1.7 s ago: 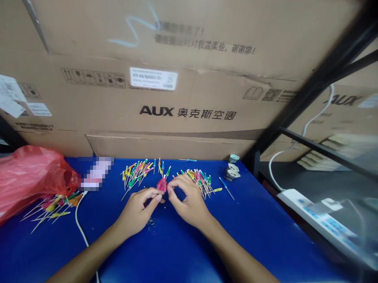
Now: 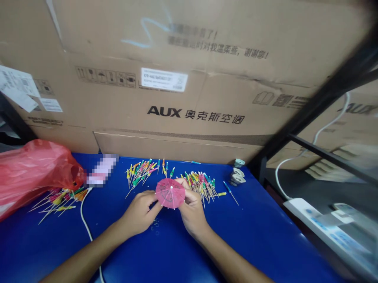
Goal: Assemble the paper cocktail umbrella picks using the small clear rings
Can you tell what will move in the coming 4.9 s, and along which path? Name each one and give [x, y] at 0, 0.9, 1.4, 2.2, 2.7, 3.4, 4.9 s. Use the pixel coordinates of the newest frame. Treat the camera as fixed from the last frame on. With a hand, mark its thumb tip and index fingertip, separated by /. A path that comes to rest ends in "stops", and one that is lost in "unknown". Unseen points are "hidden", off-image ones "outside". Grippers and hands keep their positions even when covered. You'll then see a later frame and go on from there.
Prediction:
red-pink paper cocktail umbrella: [170, 193] [159, 191] [157, 188] [150, 182] [150, 184] [157, 192] [167, 192]
left hand: [165, 199]/[167, 205] [155, 182]/[158, 181] [160, 189]/[161, 188] [155, 183]/[146, 189] [156, 185]/[147, 191] [163, 196]/[154, 197] [165, 200]/[168, 202]
right hand: [171, 194]/[166, 194] [162, 195]/[159, 198] [162, 196]/[156, 202] [166, 219]/[158, 225] [163, 215]/[156, 219] [169, 193]/[165, 194] [170, 186]/[169, 184]

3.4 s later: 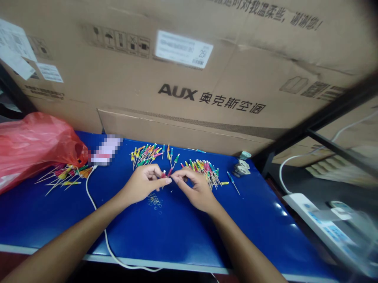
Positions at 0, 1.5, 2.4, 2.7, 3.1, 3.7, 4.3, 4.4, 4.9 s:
red-pink paper cocktail umbrella: [164, 176] [174, 177] [172, 173] [172, 175] [172, 172] [209, 163] [206, 162] hidden hidden
left hand: [170, 180]/[161, 181] [172, 184]/[174, 186] [170, 182]/[168, 183] [171, 182]/[167, 185] [171, 183]/[169, 183] [144, 168]/[140, 166] [138, 165]/[136, 167] [139, 165]/[136, 167] [151, 169]/[146, 169]
right hand: [176, 178]/[172, 179] [179, 171]/[176, 170] [171, 176]/[167, 176] [171, 179]/[167, 182] [172, 177]/[171, 181] [206, 166]/[211, 172] [207, 159]/[213, 169] stops

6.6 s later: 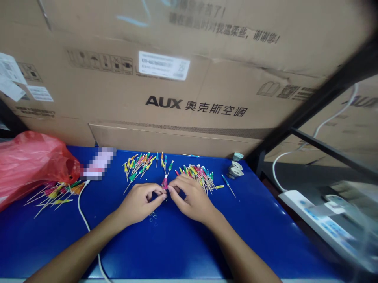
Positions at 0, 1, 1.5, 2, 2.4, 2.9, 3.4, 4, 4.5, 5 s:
magenta paper cocktail umbrella: [165, 184] [164, 182] [163, 179] [165, 182] [165, 181] [163, 179] [159, 175] [169, 184] [167, 177] [160, 186]
left hand: [164, 195]/[165, 195] [163, 190]/[165, 192] [160, 186]/[161, 191] [163, 190]/[165, 193] [162, 189]/[165, 192] [161, 186]/[164, 190] [161, 185]/[163, 190] [164, 191]/[172, 188] [165, 189]/[168, 196] [157, 178]/[160, 176]
right hand: [171, 188]/[170, 192] [171, 186]/[169, 186] [174, 184]/[172, 187] [172, 186]/[169, 187] [172, 185]/[169, 185] [174, 184]/[172, 186] [163, 187]/[157, 181] [168, 187]/[165, 184] [166, 183]/[162, 182] [161, 189]/[160, 192]

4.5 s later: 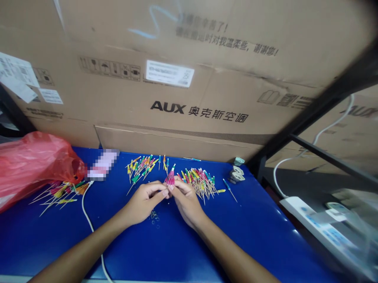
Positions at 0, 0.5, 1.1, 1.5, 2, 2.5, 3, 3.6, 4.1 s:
magenta paper cocktail umbrella: [170, 179] [163, 188] [162, 184] [153, 177] [152, 177] [155, 180] [167, 196] stops
left hand: [168, 191]/[170, 198] [160, 180]/[163, 178] [164, 187]/[164, 186] [157, 180]/[154, 182] [157, 180]/[153, 183] [160, 185]/[154, 186] [169, 205]/[164, 203] [169, 203]/[164, 201] [168, 198]/[165, 196]
right hand: [170, 186]/[165, 184] [164, 191]/[162, 194] [163, 193]/[159, 199] [164, 202]/[157, 204] [164, 212]/[161, 215] [167, 197]/[165, 199] [173, 190]/[170, 192] [172, 191]/[169, 190] [167, 193]/[166, 191]

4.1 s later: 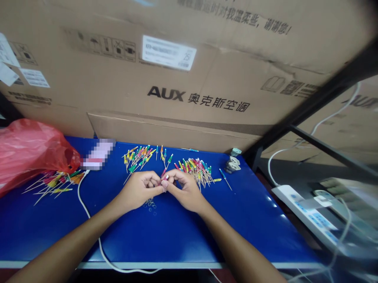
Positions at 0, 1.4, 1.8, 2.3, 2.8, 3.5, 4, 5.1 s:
magenta paper cocktail umbrella: [164, 183] [167, 172] [170, 169] [206, 151] [193, 162] hidden hidden hidden
green paper cocktail umbrella: hidden hidden hidden hidden hidden hidden [159, 162] [167, 172]
left hand: [165, 187]/[162, 185] [167, 182]/[161, 184] [167, 184]/[166, 183] [139, 168]/[138, 167] [136, 168]/[136, 169] [136, 164]/[137, 164] [148, 165]/[151, 161] [163, 181]/[165, 174]
right hand: [165, 182]/[164, 180] [165, 177]/[162, 177] [168, 172]/[170, 177] [199, 152]/[201, 155] [195, 160]/[193, 157] [193, 166]/[191, 162] [177, 169]/[173, 169] [168, 178]/[170, 182]

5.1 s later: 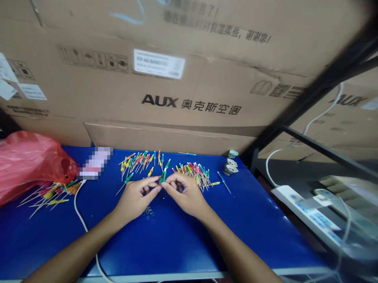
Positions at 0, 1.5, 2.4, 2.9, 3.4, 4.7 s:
left hand: [160, 187]/[161, 179] [159, 186]/[161, 188] [157, 184]/[160, 185] [159, 185]/[162, 188] [155, 180]/[157, 184] [161, 190]/[162, 194]
right hand: [164, 184]/[166, 188] [170, 182]/[169, 186] [169, 181]/[169, 185] [168, 182]/[166, 185] [172, 180]/[171, 184] [162, 187]/[161, 189]

